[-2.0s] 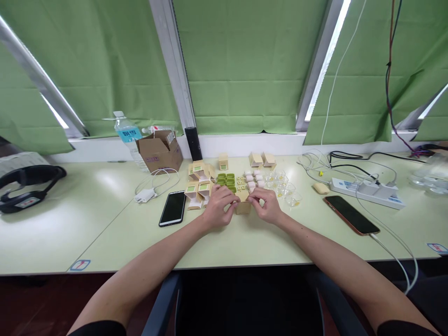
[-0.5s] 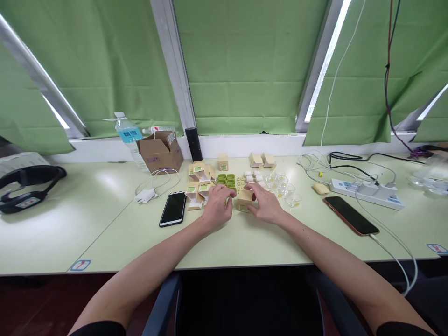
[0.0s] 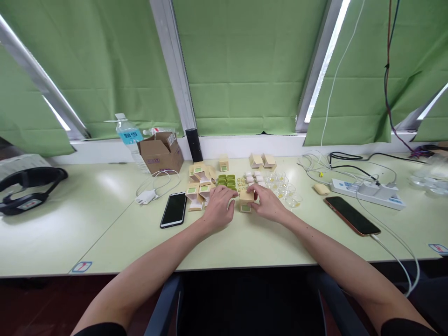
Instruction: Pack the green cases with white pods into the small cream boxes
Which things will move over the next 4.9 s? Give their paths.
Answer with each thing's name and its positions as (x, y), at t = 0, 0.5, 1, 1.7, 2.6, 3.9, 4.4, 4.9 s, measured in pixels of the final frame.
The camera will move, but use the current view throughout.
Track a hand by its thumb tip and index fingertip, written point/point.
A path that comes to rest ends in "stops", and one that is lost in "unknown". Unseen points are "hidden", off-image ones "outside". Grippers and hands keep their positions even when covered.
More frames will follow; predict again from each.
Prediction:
small cream box: (246, 200) (242, 161) (236, 165) hidden (233, 161) stops
green case: hidden hidden hidden hidden (222, 202) (228, 205) (227, 191) (230, 191)
left hand: (232, 201)/(238, 199) (232, 201)/(239, 199) (234, 204)/(242, 201) (234, 204)/(241, 204) (215, 195)/(220, 194) (225, 211)/(231, 202) (230, 199)/(229, 187) (230, 199)/(230, 187)
right hand: (250, 204)/(248, 196) (246, 162)/(244, 156) (241, 168)/(236, 163) unknown

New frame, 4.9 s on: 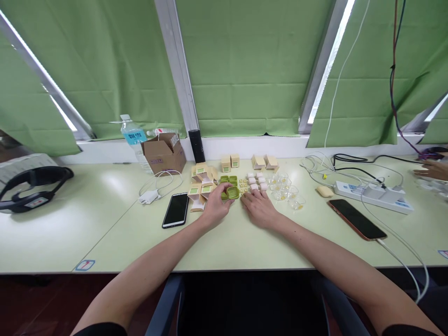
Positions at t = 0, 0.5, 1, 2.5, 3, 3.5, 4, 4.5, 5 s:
green case: (232, 192) (236, 194) (238, 194) (243, 201) (243, 203) (243, 203) (243, 200) stops
small pale yellow insert: hidden hidden (248, 191) (243, 199) stops
left hand: (232, 200)/(232, 188) (236, 201)/(237, 188) (241, 202)/(241, 188) (242, 204)/(247, 195) (245, 206)/(246, 197) (244, 207)/(246, 198) (244, 204)/(245, 194) (240, 200)/(242, 191) (239, 200)/(242, 191)
right hand: (247, 205)/(243, 204) (257, 191)/(253, 192) (253, 194)/(249, 193) (249, 200)/(244, 203) (247, 201)/(245, 207) (244, 203)/(242, 206) (246, 202)/(241, 202) stops

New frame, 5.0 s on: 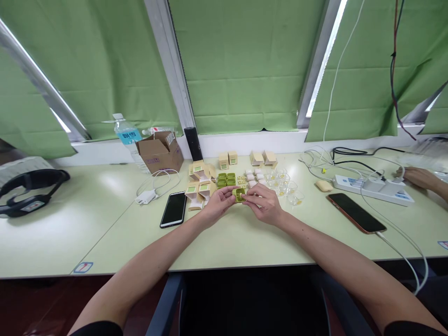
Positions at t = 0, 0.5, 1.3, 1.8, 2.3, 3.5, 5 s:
left hand: (237, 197)/(240, 188) (236, 197)/(239, 188) (236, 196)/(239, 189) (237, 198)/(241, 190) (236, 197)/(239, 188) (241, 194)/(237, 197) (240, 198)/(242, 190)
right hand: (244, 201)/(239, 199) (244, 200)/(236, 198) (243, 201)/(234, 198) (242, 202)/(233, 199) (243, 201)/(234, 196) (242, 201)/(241, 189) (244, 199)/(241, 188)

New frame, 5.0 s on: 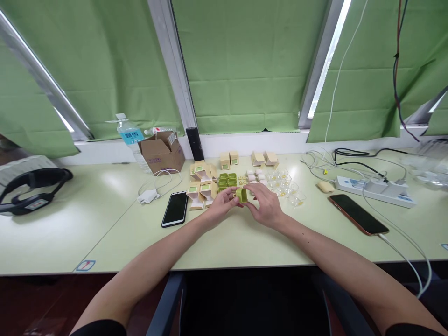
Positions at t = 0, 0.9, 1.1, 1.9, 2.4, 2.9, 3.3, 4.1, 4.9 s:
green case: (242, 195) (239, 196) (238, 197) (239, 197) (239, 197) (239, 195) (232, 190) (234, 190) (237, 191)
left hand: (241, 198)/(244, 190) (236, 198)/(243, 195) (235, 198)/(244, 194) (236, 198)/(244, 194) (236, 199)/(245, 193) (238, 202)/(244, 189) (236, 199)/(232, 184) (238, 197)/(235, 184) (240, 195)/(238, 186)
right hand: (245, 200)/(242, 188) (245, 201)/(238, 199) (245, 201)/(237, 198) (247, 201)/(237, 200) (247, 201)/(238, 200) (247, 199)/(237, 196) (261, 184)/(255, 177) (255, 190)/(255, 186) (247, 191)/(245, 191)

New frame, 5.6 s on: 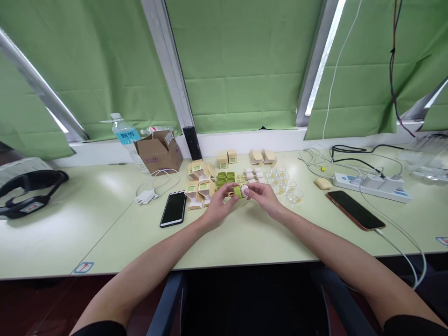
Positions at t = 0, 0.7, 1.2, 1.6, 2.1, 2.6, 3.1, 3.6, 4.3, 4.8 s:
white pod: (245, 190) (243, 193) (238, 192) (239, 196) stops
left hand: (240, 195)/(239, 186) (242, 200)/(240, 186) (239, 195)/(234, 183) (242, 193)/(239, 198) (242, 192)/(240, 196) stops
right hand: (243, 190)/(242, 191) (240, 192)/(239, 194) (237, 202)/(240, 189) (238, 201)/(238, 193) (239, 199)/(237, 193) (240, 199)/(237, 190) stops

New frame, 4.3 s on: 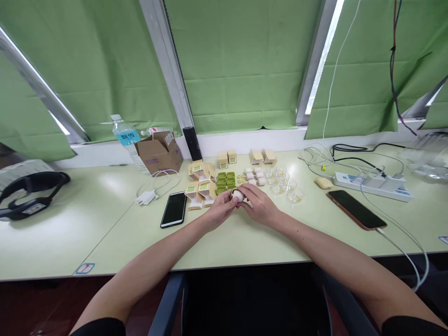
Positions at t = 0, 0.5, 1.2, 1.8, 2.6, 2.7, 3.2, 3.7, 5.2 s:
green case: (234, 194) (234, 194) (234, 189) (233, 188) (236, 189) (238, 190) (241, 198) (242, 197) (242, 201)
clear plastic cover: (295, 195) (295, 195) (294, 195) (294, 195) (243, 203) (243, 203) (243, 206) stops
left hand: (240, 198)/(241, 197) (240, 199)/(242, 196) (233, 191)/(237, 186) (233, 190)/(236, 186) (236, 196)/(240, 184) (236, 198)/(242, 186) (236, 203)/(245, 193) (237, 202)/(246, 193) (235, 203)/(246, 203)
right hand: (240, 201)/(233, 188) (240, 199)/(234, 189) (256, 190)/(250, 180) (300, 198)/(298, 202) (247, 210)/(240, 190) stops

